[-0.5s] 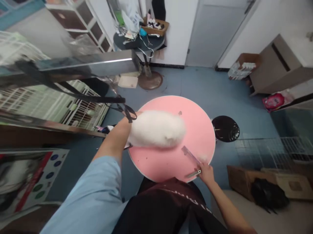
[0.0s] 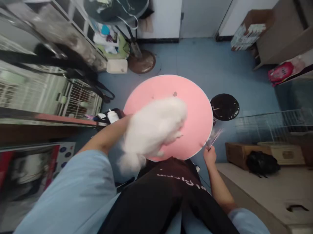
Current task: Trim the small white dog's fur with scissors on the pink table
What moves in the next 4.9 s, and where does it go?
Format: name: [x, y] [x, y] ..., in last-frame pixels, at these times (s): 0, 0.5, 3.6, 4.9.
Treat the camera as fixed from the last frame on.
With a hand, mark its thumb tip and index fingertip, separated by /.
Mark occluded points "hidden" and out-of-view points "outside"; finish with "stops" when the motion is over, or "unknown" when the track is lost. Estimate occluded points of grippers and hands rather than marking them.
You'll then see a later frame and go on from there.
metal grooming scissors: [207, 146] [204, 151] hidden [266, 231]
purple-spined metal comb: [214, 138] [202, 141] hidden hidden
white power bank: hidden hidden [194, 163] [282, 218]
right hand: [204, 148]/[204, 147] [201, 152]/[201, 151] [192, 162]/[191, 158] [267, 216]/[266, 200]

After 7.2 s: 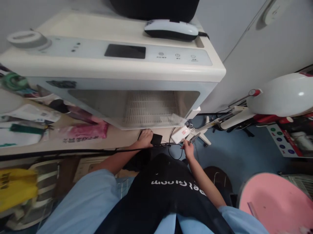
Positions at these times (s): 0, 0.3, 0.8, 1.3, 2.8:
metal grooming scissors: [189, 140] [191, 142] [178, 137] [192, 155] [184, 154]
black smartphone: [152, 138] [153, 139] [165, 148] [172, 147] [173, 151]
left hand: [152, 144]/[151, 134] [155, 143]/[153, 136] [160, 148]/[165, 140] [160, 140]/[165, 141] [168, 147]/[170, 147]
right hand: [184, 138]/[183, 143] [180, 141]/[178, 144] [170, 140]/[171, 147] [179, 154]/[177, 160] [171, 157]/[174, 146]

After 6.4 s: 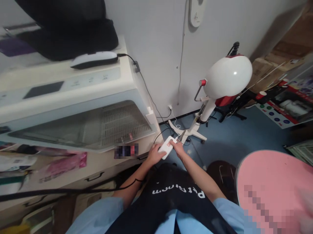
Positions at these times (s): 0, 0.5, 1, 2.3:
metal grooming scissors: [180, 137] [184, 135] hidden [185, 151]
white power bank: [167, 147] [171, 148] hidden [155, 139]
black charging cable: [137, 180] [150, 169] [167, 154] [148, 157]

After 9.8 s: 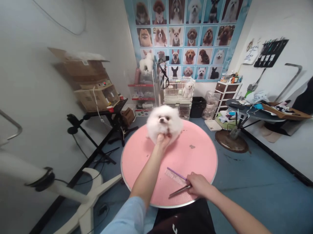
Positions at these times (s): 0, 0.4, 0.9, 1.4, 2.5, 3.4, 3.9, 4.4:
small white dog: hidden [166, 131] [167, 130] [165, 126] [165, 120] [170, 123] [177, 120] [177, 121]
metal grooming scissors: [181, 190] [201, 162] hidden hidden hidden [189, 166] [185, 143] hidden
purple-spined metal comb: [177, 177] [194, 159] [182, 141] [175, 127] hidden [181, 157] [183, 138] hidden
right hand: [192, 192]/[188, 187] [192, 167]/[193, 167] [176, 154]/[175, 154] [175, 139]/[174, 137] unknown

